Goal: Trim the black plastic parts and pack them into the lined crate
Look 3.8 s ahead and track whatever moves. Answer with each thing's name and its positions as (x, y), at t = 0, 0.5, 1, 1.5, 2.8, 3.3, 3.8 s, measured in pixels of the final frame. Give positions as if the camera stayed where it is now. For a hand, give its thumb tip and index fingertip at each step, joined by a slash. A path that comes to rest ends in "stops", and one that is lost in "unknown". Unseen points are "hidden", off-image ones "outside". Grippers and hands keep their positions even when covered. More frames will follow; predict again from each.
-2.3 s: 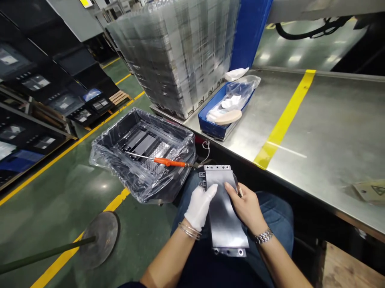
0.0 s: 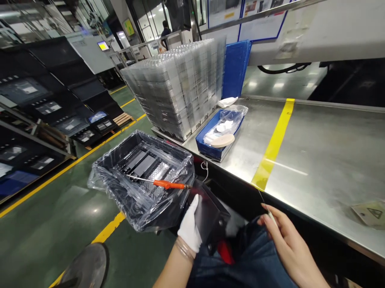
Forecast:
black plastic housing: (209, 216) (213, 221) (207, 218) (205, 222) hidden hidden (232, 275)
small trimming knife: (269, 214) (247, 227) (251, 262) (250, 276) (267, 212) (263, 239) (252, 250)
left hand: (200, 196)/(207, 199) (205, 199)/(216, 204) (193, 198)/(206, 200) (191, 200)/(203, 203) unknown
right hand: (261, 217)/(259, 209) (248, 233)/(243, 227) (251, 266)/(249, 281) (246, 274)/outside (246, 223)/(253, 221) (249, 239)/(248, 245) (259, 261)/(248, 252)

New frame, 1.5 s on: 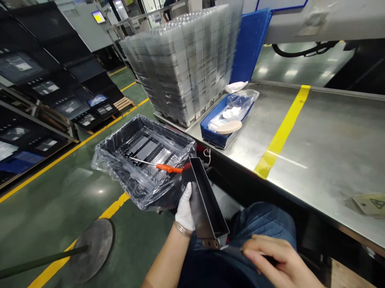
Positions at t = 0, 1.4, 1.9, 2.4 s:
black plastic housing: (206, 204) hidden hidden (228, 250)
small trimming knife: (247, 252) (269, 198) (263, 221) (251, 230)
right hand: (243, 249)/(243, 263) (248, 206)/(254, 205) (249, 220)/(247, 226) (257, 240)/(247, 231)

